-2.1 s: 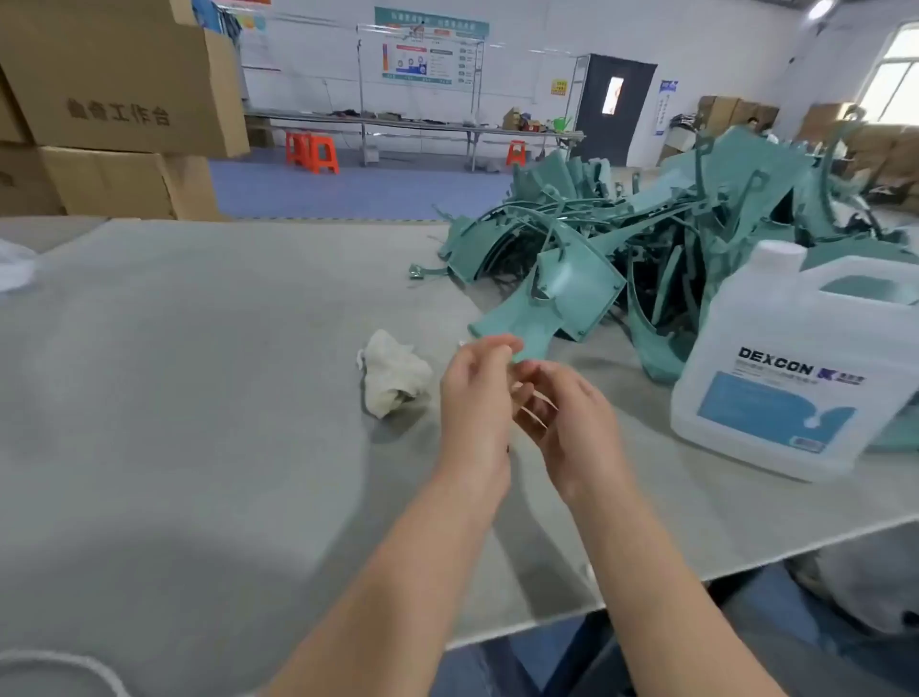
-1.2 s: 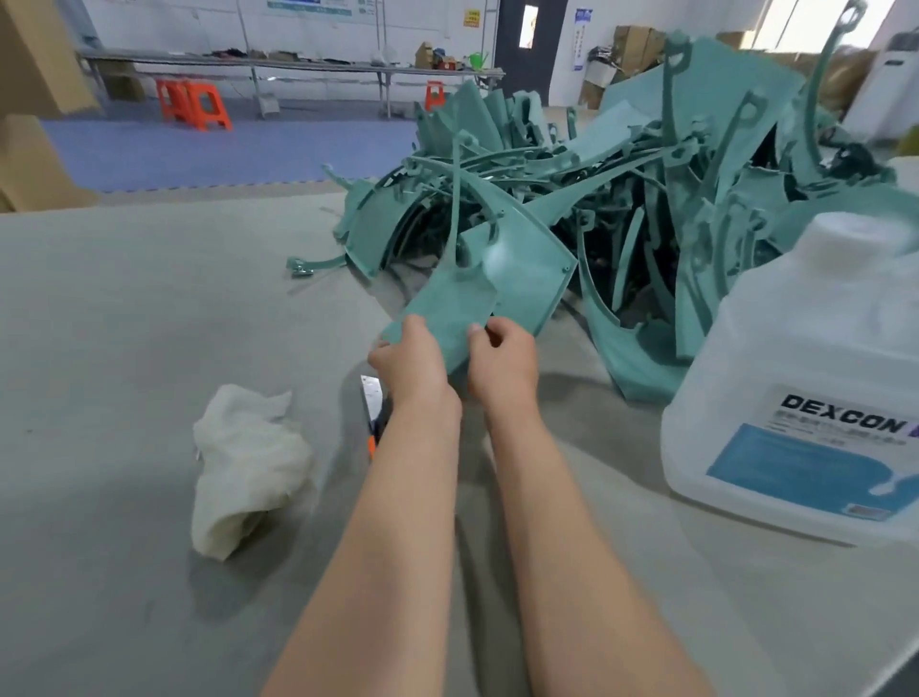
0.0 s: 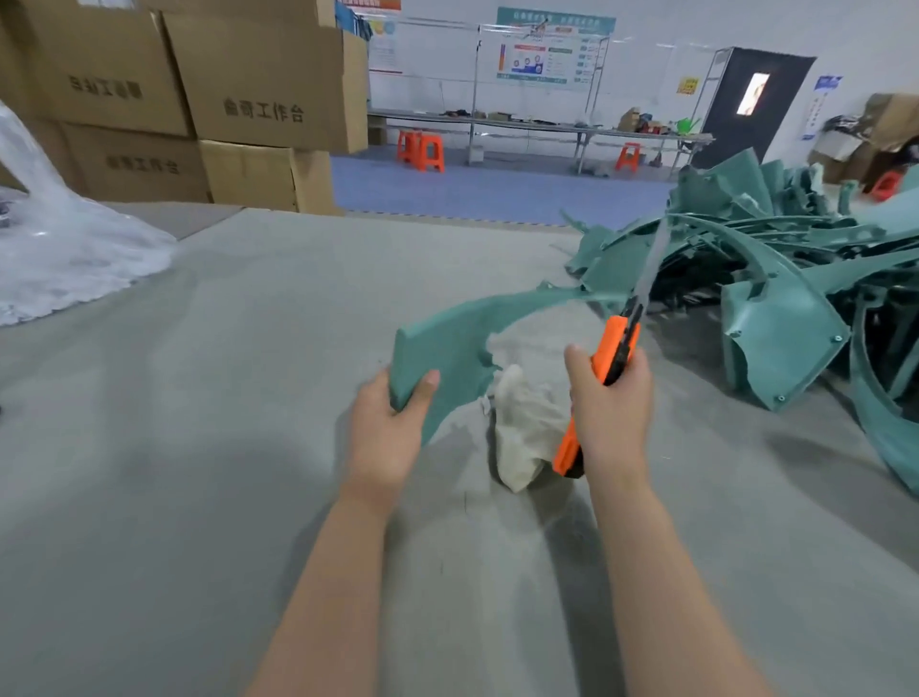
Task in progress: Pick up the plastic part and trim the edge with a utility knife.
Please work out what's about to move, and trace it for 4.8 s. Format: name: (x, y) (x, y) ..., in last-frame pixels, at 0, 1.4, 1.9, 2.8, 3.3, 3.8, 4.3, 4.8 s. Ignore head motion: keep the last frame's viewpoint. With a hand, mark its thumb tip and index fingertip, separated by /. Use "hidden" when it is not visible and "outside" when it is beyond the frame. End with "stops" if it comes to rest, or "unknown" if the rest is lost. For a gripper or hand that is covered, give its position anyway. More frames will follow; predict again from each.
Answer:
teal plastic part with a long curved arm: (452, 349) (430, 377) (429, 376) (434, 381) (415, 378) (419, 373) (444, 372) (440, 376)
orange utility knife: (615, 349) (537, 393) (543, 393) (509, 389) (490, 406) (537, 395) (548, 385) (540, 390)
crumpled off-white cloth: (526, 427) (519, 433) (621, 414) stops
left hand: (433, 370)/(437, 367) (454, 383)/(455, 377) (442, 379)/(444, 378) (445, 386)/(445, 385) (428, 380)/(432, 380) (428, 377)/(437, 374) (449, 383)/(456, 380) (448, 384)/(455, 381)
right hand: (574, 348)/(597, 365) (529, 357)/(524, 401) (528, 347)/(522, 367) (489, 382)/(495, 404) (465, 399)/(471, 416) (516, 378)/(518, 383) (545, 350)/(544, 398) (526, 354)/(541, 406)

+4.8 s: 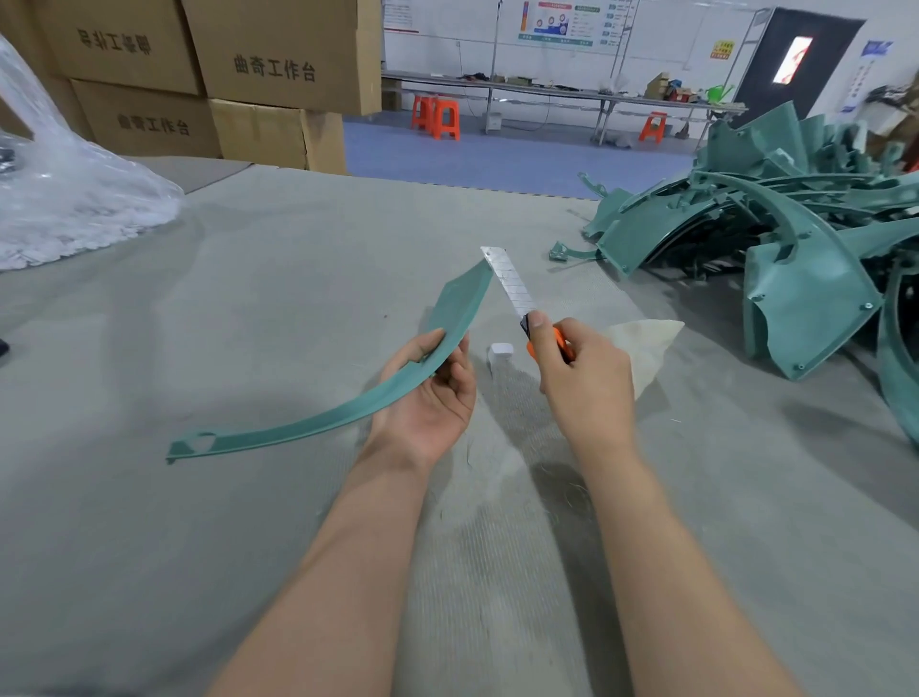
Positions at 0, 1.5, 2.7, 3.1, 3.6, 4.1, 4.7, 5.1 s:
teal plastic part with a long curved arm: (447, 328) (437, 327) (403, 322) (418, 321) (462, 321) (464, 326) (441, 320) (447, 319)
orange utility knife: (550, 342) (529, 360) (486, 407) (581, 384) (585, 352) (584, 348) (535, 367) (564, 351)
left hand: (454, 334)/(461, 331) (446, 334)/(453, 332) (412, 331)/(418, 325) (432, 324)/(434, 322) (471, 334)/(470, 331) (470, 335)/(472, 337) (449, 329)/(452, 331) (457, 327)/(457, 325)
right hand: (536, 305)/(549, 363) (522, 318)/(527, 369) (457, 364)/(484, 410) (568, 309)/(538, 339) (589, 301)/(570, 330) (565, 304)/(566, 356) (501, 329)/(507, 370) (551, 306)/(546, 357)

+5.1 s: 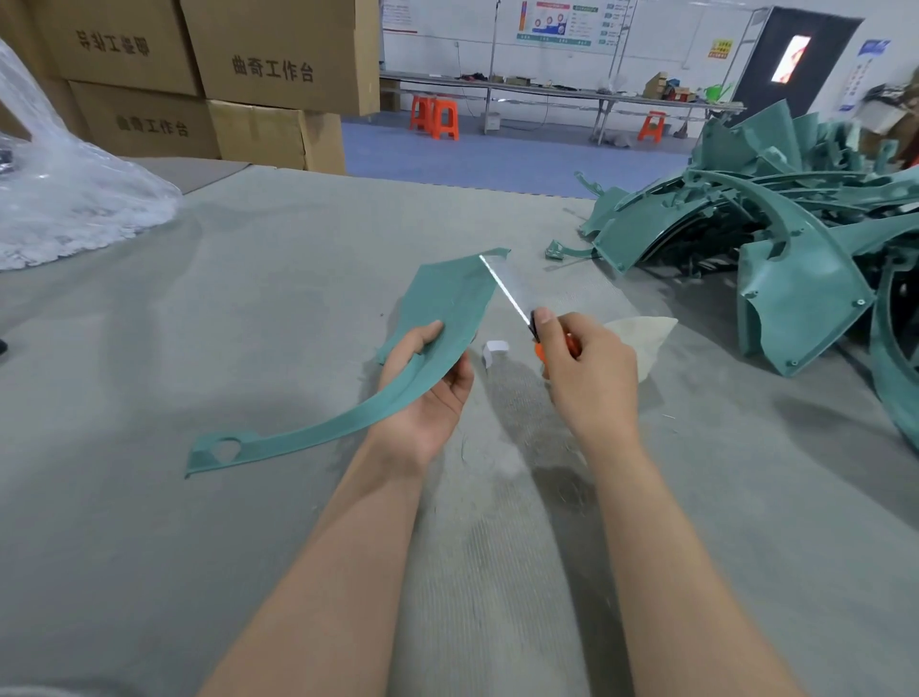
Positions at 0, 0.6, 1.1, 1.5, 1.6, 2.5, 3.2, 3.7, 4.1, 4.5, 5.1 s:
teal plastic part with a long curved arm: (441, 316) (433, 315) (429, 307) (462, 305) (468, 306) (465, 312) (477, 299) (514, 330) (522, 388) (471, 322) (454, 318)
orange utility knife: (557, 348) (536, 358) (548, 363) (566, 358) (568, 359) (581, 362) (581, 355) (653, 358) (614, 343) (632, 361) (569, 338)
left hand: (451, 324)/(451, 322) (442, 323)/(447, 318) (435, 315)/(437, 314) (467, 323)/(471, 311) (472, 326)/(479, 315) (472, 326)/(470, 322) (483, 328)/(497, 324) (510, 354)/(525, 353) (515, 394)/(523, 391) (473, 332)/(479, 316) (467, 323)/(473, 321)
right hand: (544, 303)/(540, 353) (512, 316)/(512, 358) (527, 297)/(527, 350) (520, 316)/(520, 339) (524, 320)/(523, 343) (542, 328)/(541, 339) (533, 306)/(564, 337) (614, 313)/(635, 341) (557, 324)/(590, 345) (592, 312)/(616, 359) (544, 300)/(562, 361)

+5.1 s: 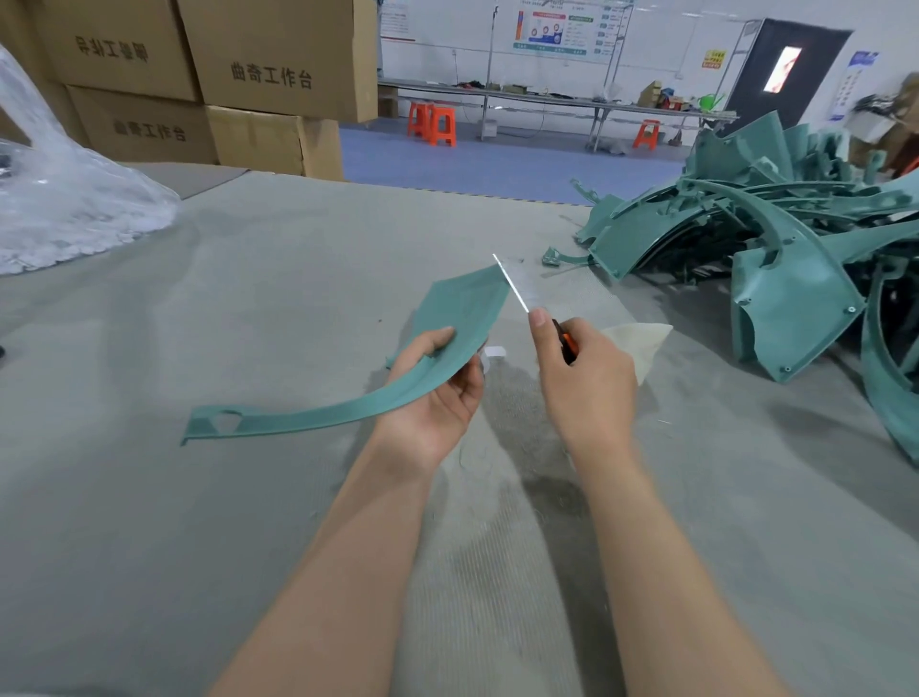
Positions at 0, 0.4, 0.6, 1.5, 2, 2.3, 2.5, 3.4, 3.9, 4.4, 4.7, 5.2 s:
teal plastic part with a long curved arm: (452, 325) (444, 320) (441, 318) (418, 313) (413, 311) (391, 315) (374, 315) (438, 306) (421, 310) (437, 302) (426, 304) (394, 298)
orange utility knife: (566, 345) (547, 348) (541, 349) (507, 360) (504, 363) (484, 376) (464, 389) (533, 350) (508, 364) (542, 349) (523, 358) (495, 376)
left hand: (464, 329)/(471, 328) (458, 326)/(463, 323) (453, 325)/(458, 323) (429, 320)/(431, 317) (423, 320)/(427, 319) (405, 322)/(412, 322) (381, 321)/(393, 319) (450, 315)/(458, 312) (434, 319)/(440, 318) (447, 310)/(449, 308) (437, 312)/(439, 309) (408, 309)/(408, 299)
right hand: (541, 307)/(559, 368) (518, 313)/(547, 372) (510, 317)/(542, 373) (471, 333)/(510, 382) (466, 338)/(506, 386) (437, 354)/(486, 397) (415, 372)/(457, 409) (499, 319)/(521, 373) (465, 340)/(500, 385) (510, 311)/(528, 369) (487, 326)/(517, 376) (447, 352)/(492, 396)

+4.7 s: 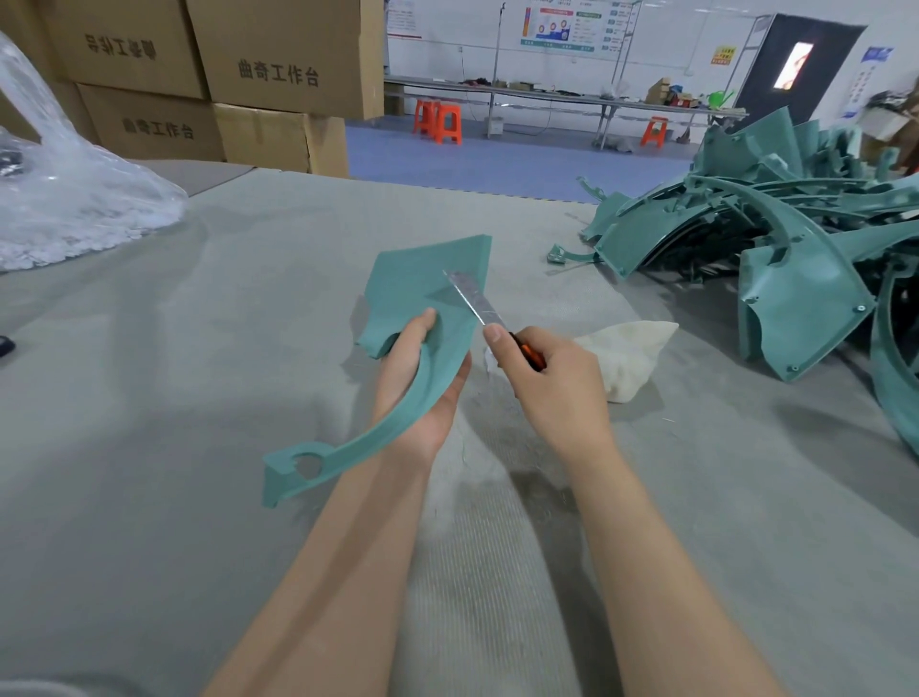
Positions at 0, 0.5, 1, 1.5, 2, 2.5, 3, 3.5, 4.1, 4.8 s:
teal plastic part with a long curved arm: (431, 300) (398, 294) (424, 283) (456, 288) (463, 293) (469, 300) (471, 294) (477, 294) (472, 306) (455, 308)
orange utility knife: (527, 355) (499, 373) (550, 366) (560, 359) (563, 361) (594, 336) (577, 359) (579, 359) (603, 339) (541, 348)
left hand: (442, 309)/(444, 306) (412, 306)/(412, 296) (429, 294)/(437, 289) (461, 300)/(472, 301) (469, 306)/(477, 300) (472, 312)/(468, 308) (475, 313)/(483, 310) (482, 315)/(494, 309) (474, 315)/(470, 311) (464, 315)/(470, 313)
right hand: (491, 323)/(521, 374) (451, 349)/(496, 393) (495, 310)/(522, 346) (512, 332)/(514, 343) (518, 336)/(523, 353) (572, 286)/(582, 355) (531, 327)/(528, 340) (536, 330)/(533, 346) (589, 291)/(597, 356) (511, 313)/(541, 371)

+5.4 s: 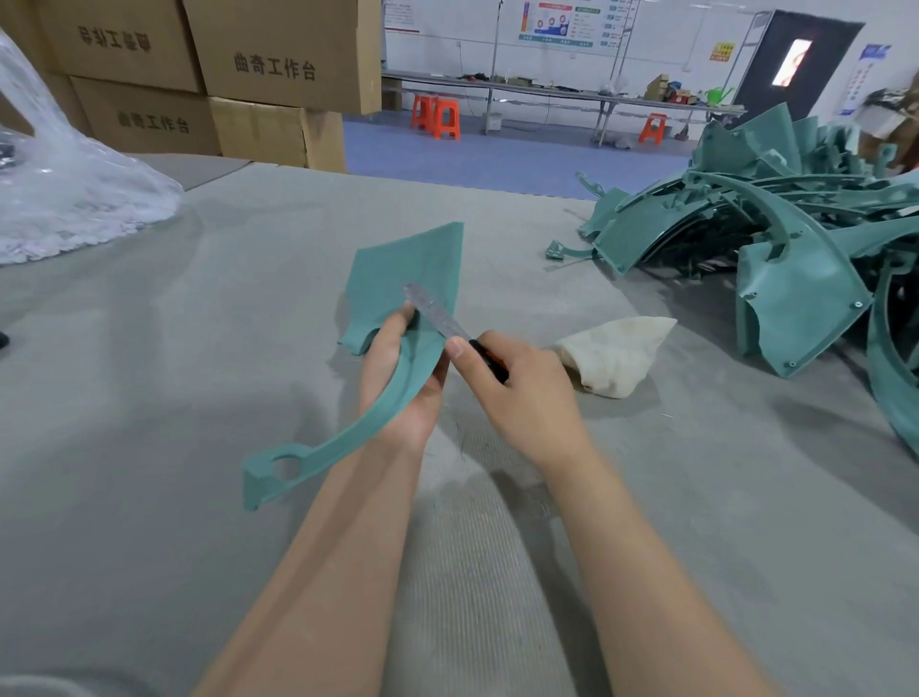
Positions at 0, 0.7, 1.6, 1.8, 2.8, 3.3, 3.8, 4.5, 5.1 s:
teal plastic part with a long curved arm: (408, 292) (437, 298) (430, 298) (424, 299) (433, 298) (430, 297) (404, 296) (437, 272) (451, 270)
orange utility knife: (491, 364) (531, 346) (515, 352) (509, 354) (519, 349) (515, 352) (479, 373) (570, 391) (572, 406)
left hand: (422, 304)/(426, 303) (448, 306)/(451, 304) (441, 309)/(448, 308) (435, 309)/(442, 309) (447, 308)/(457, 305) (443, 307)/(451, 305) (414, 308)/(427, 305) (444, 295)/(454, 297) (457, 299)/(469, 303)
right hand: (450, 338)/(490, 382) (506, 310)/(532, 368) (485, 312)/(496, 364) (476, 319)/(497, 374) (491, 312)/(513, 370) (485, 315)/(501, 369) (437, 339)/(466, 389) (535, 315)/(522, 348) (528, 332)/(519, 368)

